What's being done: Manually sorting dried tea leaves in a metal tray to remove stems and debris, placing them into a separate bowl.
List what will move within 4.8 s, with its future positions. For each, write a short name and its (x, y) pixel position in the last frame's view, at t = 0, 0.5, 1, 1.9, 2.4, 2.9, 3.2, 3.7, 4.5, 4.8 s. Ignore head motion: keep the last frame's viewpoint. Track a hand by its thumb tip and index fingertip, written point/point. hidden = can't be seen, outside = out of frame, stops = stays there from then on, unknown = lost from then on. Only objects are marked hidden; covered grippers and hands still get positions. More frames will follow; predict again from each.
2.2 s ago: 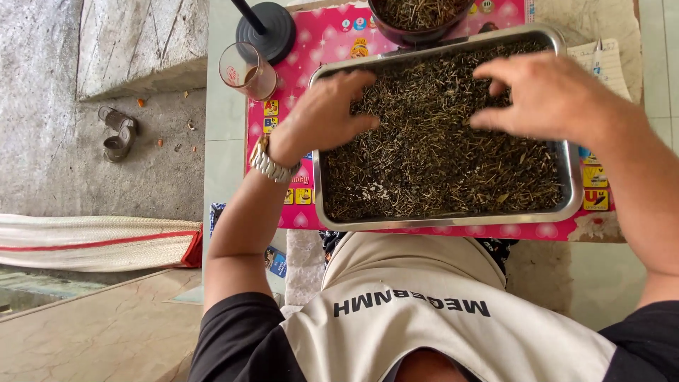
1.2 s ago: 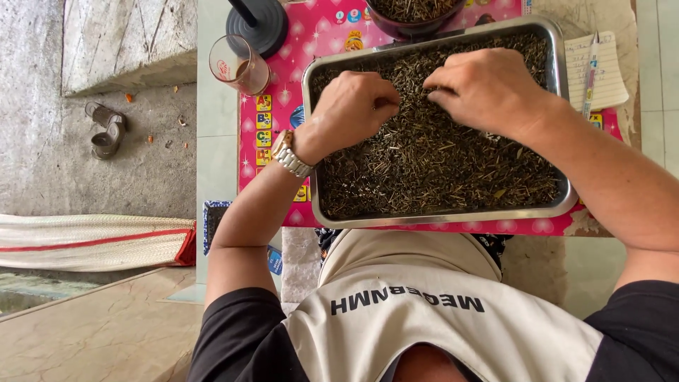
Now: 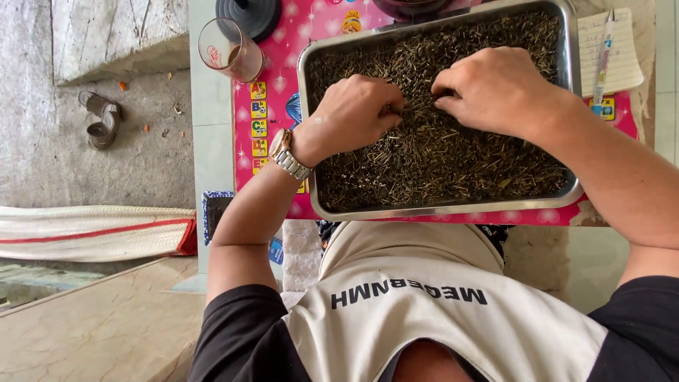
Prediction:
left hand: (396, 120)/(395, 115) (400, 81)/(406, 72) (388, 118)/(389, 119) (379, 108)/(385, 102) (372, 93)/(369, 95) unknown
right hand: (433, 111)/(431, 96) (446, 93)/(444, 90) (440, 3)/(453, 15) (445, 101)/(444, 105) (430, 59)/(427, 40) (442, 106)/(433, 77) (469, 160)/(463, 87) (464, 109)/(450, 45) (453, 103)/(452, 97) (451, 94)/(449, 92)

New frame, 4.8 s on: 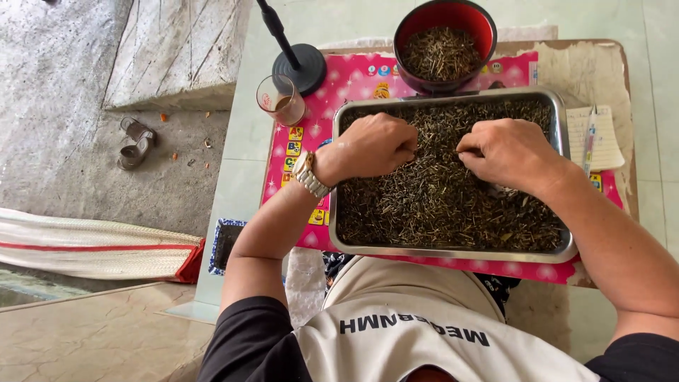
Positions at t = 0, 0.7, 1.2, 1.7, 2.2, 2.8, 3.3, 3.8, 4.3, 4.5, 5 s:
left hand: (402, 148)/(404, 153) (406, 150)/(409, 142) (407, 154)/(406, 149) (442, 57)/(442, 62) (396, 151)/(404, 136) (397, 152)/(403, 139) (391, 149)/(404, 141) (393, 143)/(403, 138) (401, 146)/(400, 142) (400, 142)/(399, 138) (425, 62)/(414, 59)
right hand: (462, 153)/(459, 152) (455, 149)/(452, 133) (451, 146)/(450, 148) (447, 154)/(445, 147) (455, 134)/(452, 123) (434, 142)/(431, 140) (442, 145)/(435, 134) (428, 144)/(429, 142) (416, 146)/(416, 138) (417, 146)/(416, 143) (418, 141)/(428, 137)

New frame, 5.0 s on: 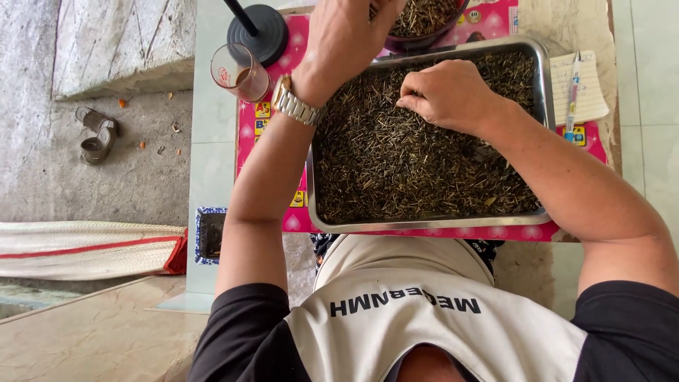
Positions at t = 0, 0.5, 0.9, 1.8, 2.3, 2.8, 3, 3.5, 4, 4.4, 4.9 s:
left hand: (398, 12)/(386, 10) (369, 86)/(376, 82) (368, 94)/(366, 89) (371, 94)/(373, 88) (378, 109)/(373, 108) (399, 28)/(396, 31) (374, 140)/(369, 106) (378, 141)/(384, 110) (381, 158)/(395, 143) (399, 91)/(393, 93) (383, 84)/(383, 100)
right hand: (397, 105)/(408, 99) (400, 50)/(394, 49) (392, 108)/(396, 103) (407, 101)/(407, 101) (414, 103)/(409, 107) (438, 42)/(433, 22) (459, 143)/(456, 93) (443, 135)/(422, 83) (421, 94)/(410, 81) (426, 105)/(428, 106) (438, 95)/(439, 97)

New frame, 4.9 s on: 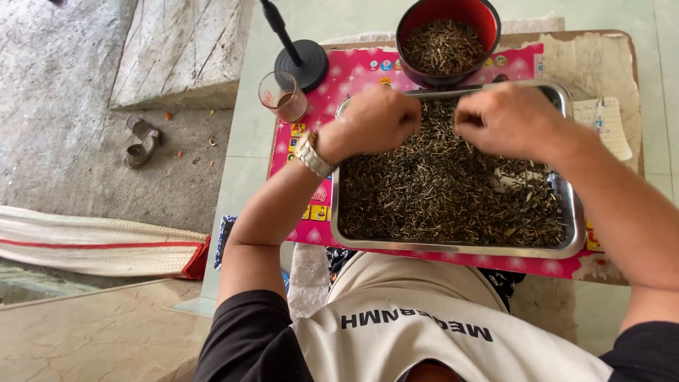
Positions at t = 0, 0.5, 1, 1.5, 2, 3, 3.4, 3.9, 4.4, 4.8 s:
left hand: (412, 114)/(410, 127) (399, 151)/(392, 144) (407, 163)/(414, 146) (397, 185)/(402, 179) (400, 125)/(401, 121) (401, 135)/(403, 128) (402, 138)/(404, 129) (401, 116)/(401, 118) (424, 103)/(418, 109) (430, 78)/(428, 77)
right hand: (463, 127)/(464, 128) (476, 157)/(474, 133) (478, 159)/(462, 123) (491, 188)/(474, 166) (449, 106)/(453, 114) (418, 123)/(424, 110) (439, 125)/(445, 124) (443, 135)/(444, 140) (464, 89)/(462, 87) (467, 90)/(464, 71)

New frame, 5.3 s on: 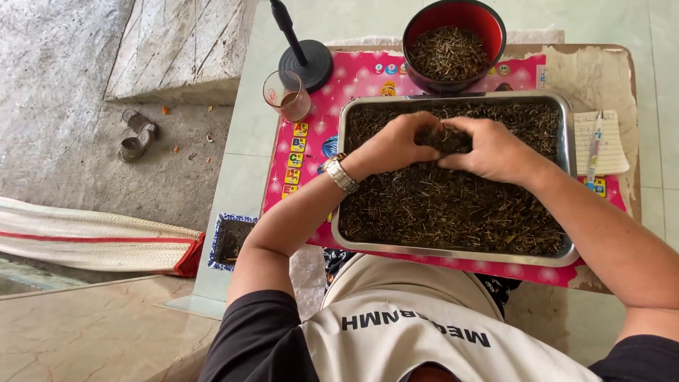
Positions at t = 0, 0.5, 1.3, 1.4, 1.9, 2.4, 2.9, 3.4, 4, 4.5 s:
pile of dried tea leaves: (448, 164) (452, 176) stops
left hand: (437, 155)/(442, 133) (408, 139)/(415, 138) (410, 147)/(410, 138) (410, 147)/(410, 138) (407, 145)/(411, 140) (405, 145)/(410, 140) (405, 143)/(412, 134) (409, 143)/(409, 135) (403, 132)/(408, 128) (404, 142)/(406, 138)
right hand: (443, 165)/(444, 125) (466, 129)/(462, 121) (443, 139)/(443, 142) (446, 141)/(446, 145) (453, 98)/(455, 88) (442, 143)/(447, 137) (443, 124)/(442, 125) (436, 126)/(434, 121) (438, 126)/(431, 114) (457, 81)/(452, 73)

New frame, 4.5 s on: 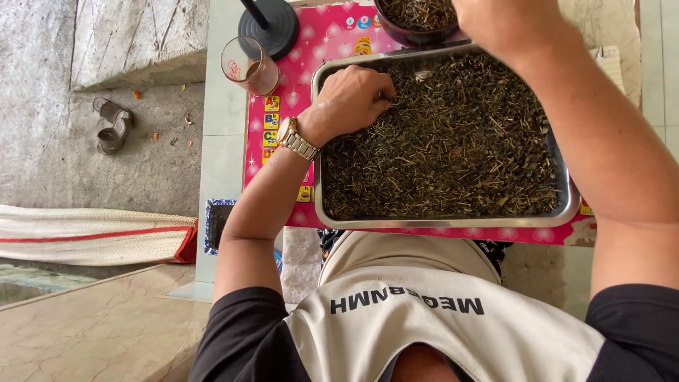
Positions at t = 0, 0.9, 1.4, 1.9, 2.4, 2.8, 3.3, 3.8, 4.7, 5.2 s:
left hand: (386, 104)/(389, 99) (389, 108)/(390, 106) (405, 18)/(405, 17) (404, 138)/(408, 89) (392, 191)/(409, 173) (383, 157)/(390, 146) (407, 102)/(410, 82) (413, 131)/(409, 122) (386, 120)/(387, 108) (386, 88)/(391, 93)
right hand: (439, 26)/(433, 17) (428, 105)/(430, 97) (485, 96)/(495, 61) (434, 137)/(426, 79) (447, 185)/(423, 142) (495, 123)/(464, 115) (427, 105)/(434, 97) (443, 29)/(440, 24) (486, 203)/(486, 191) (458, 216)/(455, 202)

